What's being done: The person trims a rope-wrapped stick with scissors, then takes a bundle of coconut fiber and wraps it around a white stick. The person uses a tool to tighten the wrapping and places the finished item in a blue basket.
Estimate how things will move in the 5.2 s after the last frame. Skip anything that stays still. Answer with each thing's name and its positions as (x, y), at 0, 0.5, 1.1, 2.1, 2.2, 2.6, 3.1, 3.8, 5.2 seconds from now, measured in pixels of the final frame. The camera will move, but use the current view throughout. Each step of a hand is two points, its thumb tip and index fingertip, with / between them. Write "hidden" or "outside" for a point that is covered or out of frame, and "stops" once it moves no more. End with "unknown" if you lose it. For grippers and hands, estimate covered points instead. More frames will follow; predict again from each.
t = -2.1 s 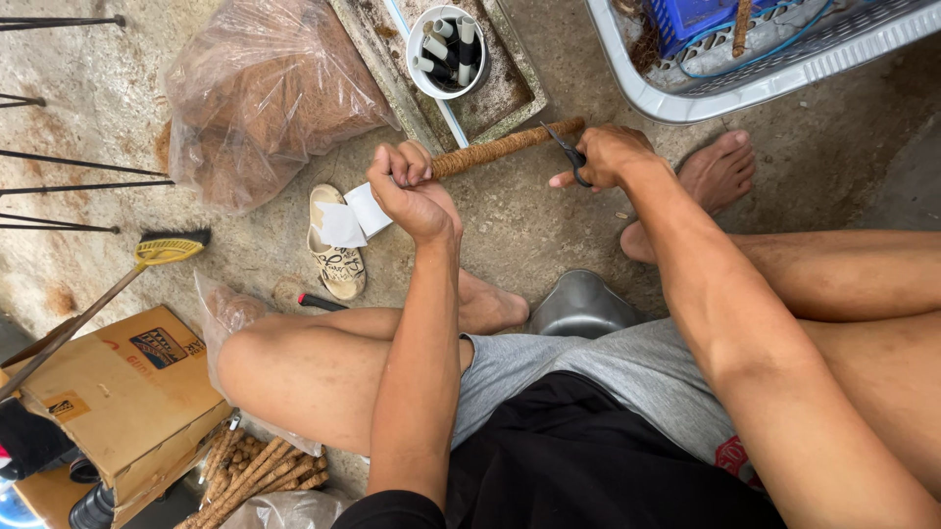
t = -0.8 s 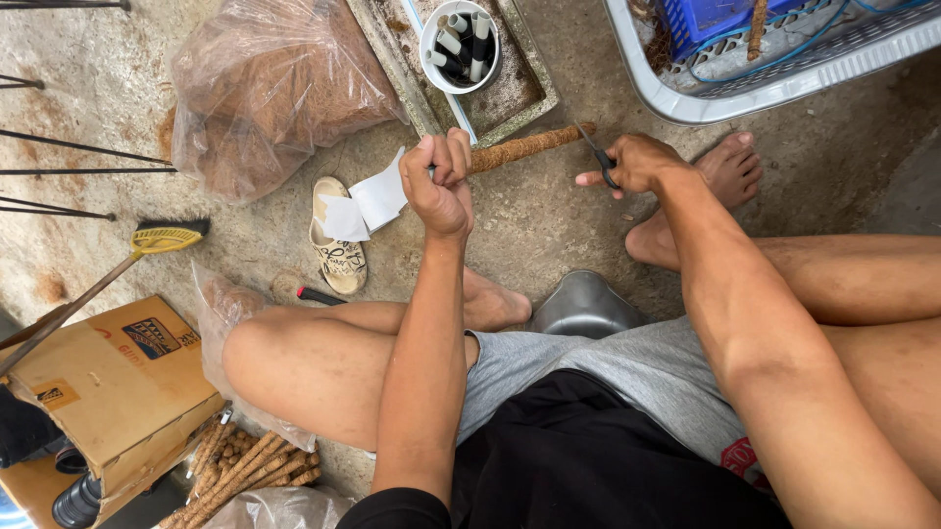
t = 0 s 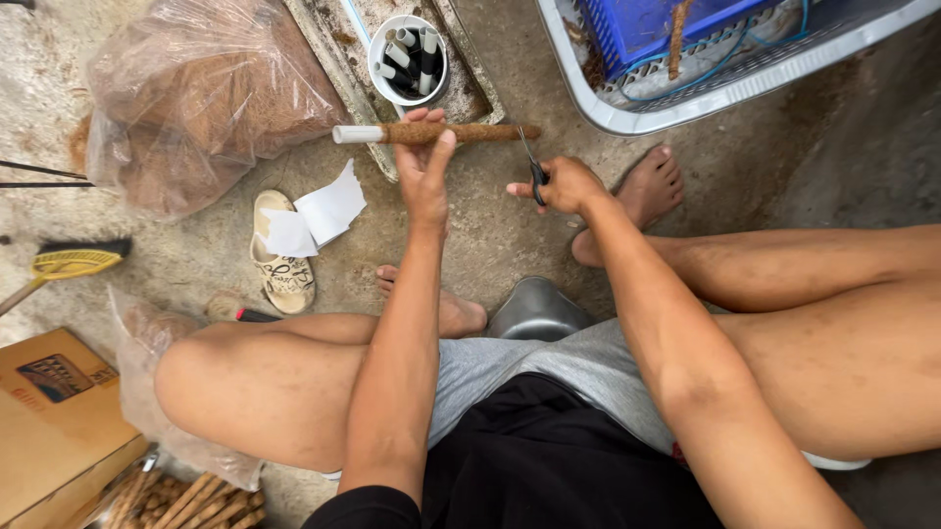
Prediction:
rope-wrapped stick with white tip: (437, 134) (448, 96) (435, 122) (605, 35) (626, 12) outside outside (662, 10) (687, 19)
black-handled scissors: (534, 168) (576, 162) (579, 165) outside outside outside outside (600, 134) (556, 210)
left hand: (440, 139)/(424, 117) (476, 121)/(459, 113) (459, 138)/(463, 146) (549, 160)/(527, 162) (550, 166)/(530, 167) (474, 171)/(473, 188) (637, 128)/(647, 126) (620, 200)/(617, 196) (323, 106)/(319, 110)
right hand: (510, 193)/(545, 202) (549, 182)/(572, 192) (551, 183)/(572, 190) outside outside outside outside (646, 138)/(611, 107) (555, 240)/(558, 192)

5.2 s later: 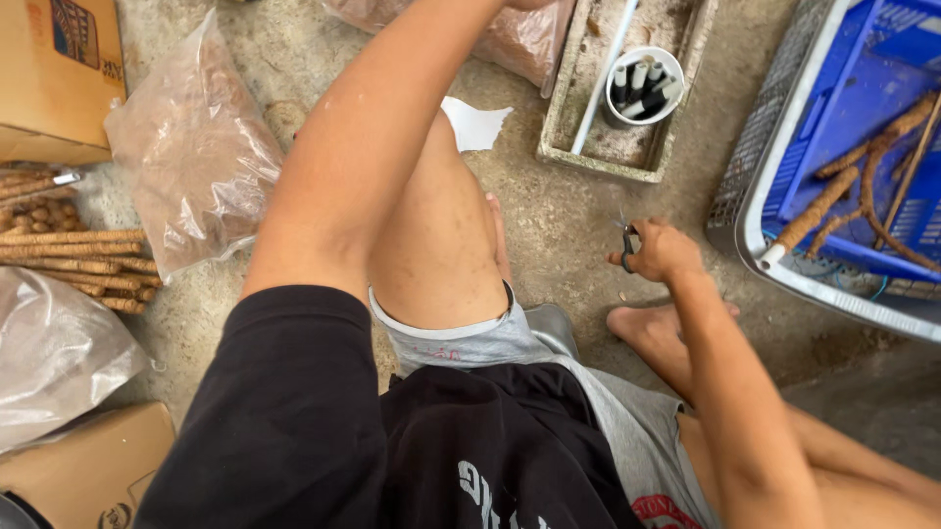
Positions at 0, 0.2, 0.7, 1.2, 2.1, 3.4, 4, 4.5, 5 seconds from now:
black-handled scissors: (626, 242) (621, 243) (600, 234) (594, 241) (592, 248) (577, 244) (594, 239) (605, 248) (587, 198)
open plastic bag of coconut fiber: (515, 37) (515, 37) (515, 37) (515, 37) outside outside outside outside outside
left hand: (570, 5)/(557, 5) outside outside (526, 96)/(522, 82) (508, 3)/(498, 24) outside/(368, 2) outside/(351, 20) (426, 10)/(441, 42) (542, 46)/(545, 57)
right hand: (608, 262)/(635, 232) (608, 254)/(637, 224) (593, 251)/(620, 236) (589, 267)/(615, 259) (603, 278)/(610, 268) (605, 280)/(601, 250) (628, 274)/(618, 241) (632, 264)/(612, 227) (573, 166)/(594, 153)

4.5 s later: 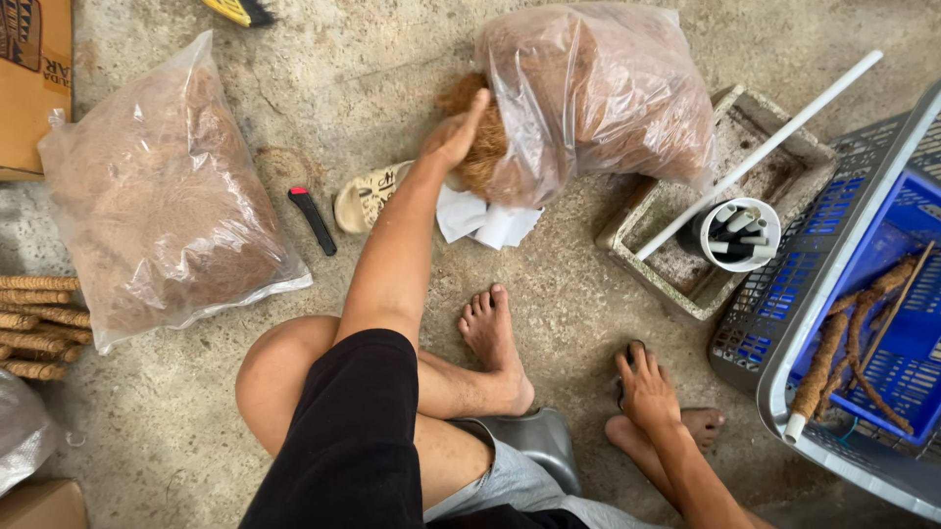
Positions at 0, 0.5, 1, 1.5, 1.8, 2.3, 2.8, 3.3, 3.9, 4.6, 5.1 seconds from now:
black-handled scissors: (623, 385) (645, 372) stops
open plastic bag of coconut fiber: (591, 100) (625, 109) (650, 122) (668, 117) (628, 105) (555, 105) (533, 114) (514, 135) (506, 140) stops
left hand: (479, 99)/(474, 121) (588, 161)/(583, 167) (625, 177)/(636, 183) (598, 134)/(586, 138) (615, 160)/(608, 160) (560, 210)/(548, 212) (559, 237)/(547, 237) (571, 260)/(561, 268) (548, 238)/(544, 240) (630, 252)/(621, 230) (581, 187)/(601, 162)
right hand: (634, 391)/(619, 349) (611, 304)/(626, 287) (694, 168)/(701, 169) (721, 172)/(712, 161) (676, 173)/(678, 151) (639, 144)/(643, 130) (631, 130)/(633, 134) (582, 178)/(609, 172) (570, 229)/(581, 220) (626, 210)/(631, 191) (633, 222)/(633, 222)

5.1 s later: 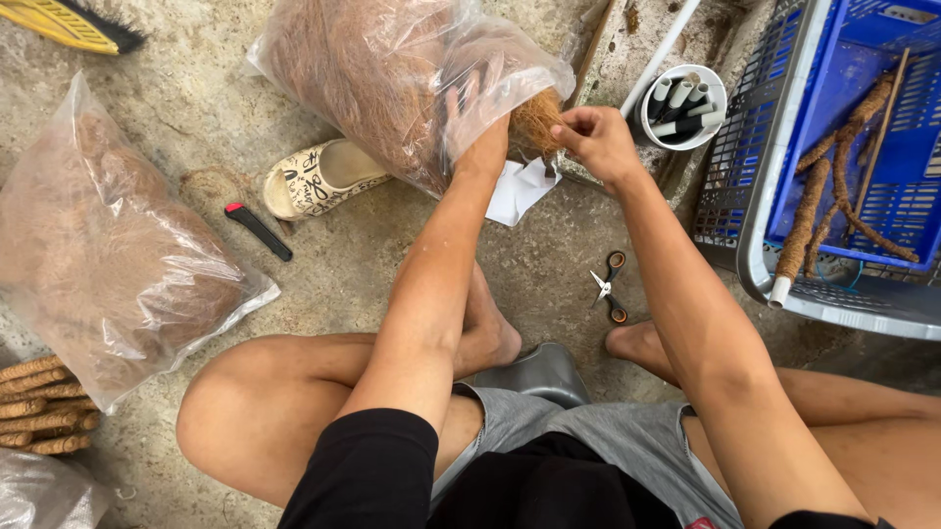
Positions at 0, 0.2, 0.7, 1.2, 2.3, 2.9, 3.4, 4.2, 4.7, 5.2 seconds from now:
open plastic bag of coconut fiber: (404, 81) (406, 81) (404, 80) (390, 83) (390, 88) (375, 90) (380, 81) (377, 72) stops
tuft of brown coconut fiber: (537, 122) (545, 131) (534, 127) (522, 104) (527, 93) (527, 93) (522, 117) (533, 128) (566, 153) (710, 162)
dirty rectangular tray: (669, 85) (669, 85) (669, 85) (669, 85) (669, 85) (607, 111) (599, 114) stops
long white pipe: (666, 47) (666, 47) (666, 47) (666, 47) (666, 47) (568, 101) (575, 79) stops
white cup of short tubes: (684, 107) (684, 107) (684, 107) (684, 107) (684, 107) (647, 126) stops
left hand: (496, 111)/(508, 76) (493, 107)/(501, 80) (514, 111)/(532, 77) (482, 75)/(490, 56) (489, 105)/(480, 51) (488, 102)/(499, 58) (482, 96)/(493, 69) (489, 75)/(491, 54) (480, 73)/(480, 50) (482, 79)/(471, 53)
right hand: (552, 132)/(553, 132) (571, 143)/(571, 143) (540, 120)/(543, 118) (557, 112)/(550, 116) (560, 200)/(585, 168) (572, 222)/(573, 213) (522, 121)/(537, 124) (558, 157)/(569, 163) (604, 194)/(608, 200) (762, 210)/(758, 206)

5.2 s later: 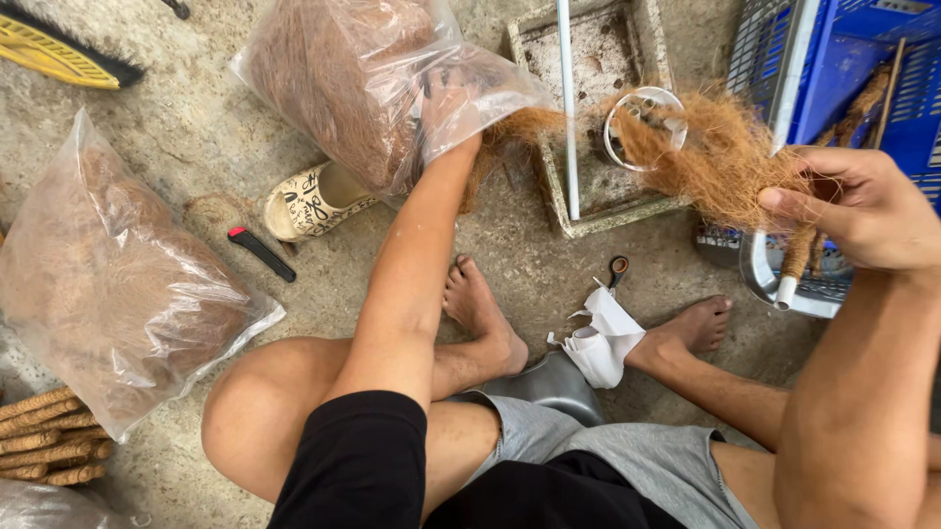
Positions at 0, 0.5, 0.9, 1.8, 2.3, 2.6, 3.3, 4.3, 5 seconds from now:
open plastic bag of coconut fiber: (375, 91) (418, 118) (418, 118) (418, 118) (418, 118) (414, 96) (407, 68) stops
tuft of brown coconut fiber: (709, 154) (658, 84) (638, 100) (748, 144) (727, 152) (700, 163) (779, 117) (800, 193) (828, 183)
left hand: (480, 91)/(467, 66) (612, 140)/(572, 129) (644, 116)/(618, 108) (504, 80)/(515, 76) (479, 173)/(481, 165) (451, 160)/(443, 144) (808, 147)/(783, 125) (873, 126)/(824, 124) (820, 171)/outside
right hand: (763, 198)/(760, 194) (682, 156)/(688, 158) (647, 185)/(648, 164) (776, 142)/(767, 131) (748, 145)/(744, 131) (720, 168)/(720, 167) (798, 157)/(802, 141) (877, 170)/(883, 176) outside/(895, 153)

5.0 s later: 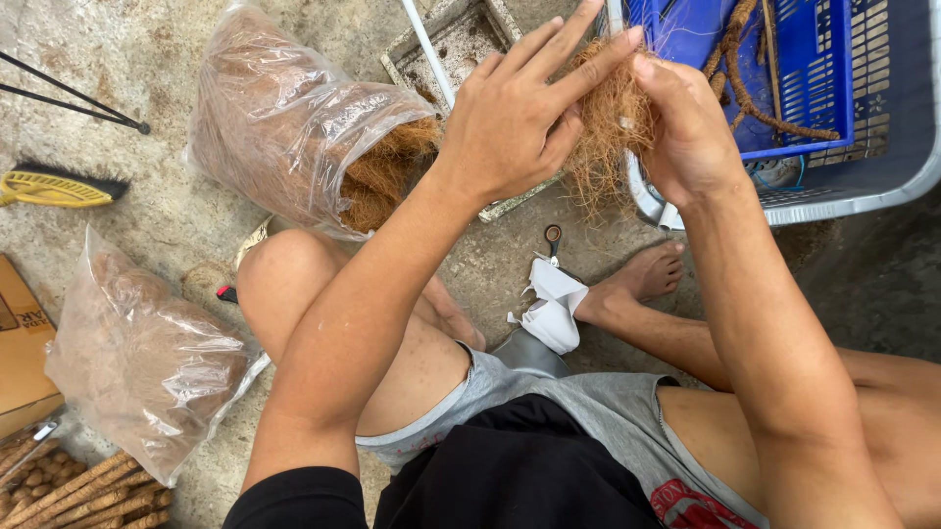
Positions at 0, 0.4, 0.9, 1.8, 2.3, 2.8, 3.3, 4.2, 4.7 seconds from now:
tuft of brown coconut fiber: (610, 115) (592, 117) (576, 119) (582, 122) (603, 120) (576, 155) (599, 154) (583, 62) (626, 87)
left hand: (562, 112)/(631, 42) (581, 97)/(586, 36) (575, 79)/(567, 85) (574, 71)/(555, 32) (574, 112)/(590, 52) (595, 105)/(582, 54) (571, 111)/(614, 71) (530, 59)/(537, 39) (606, 108)/(561, 68)
right hand: (640, 70)/(611, 77) (604, 86)/(594, 97) (575, 113)/(571, 98) (584, 92)/(581, 93) (615, 80)/(595, 83) (577, 109)/(565, 120) (590, 105)/(574, 106) (591, 147)/(545, 98) (601, 89)/(573, 88)

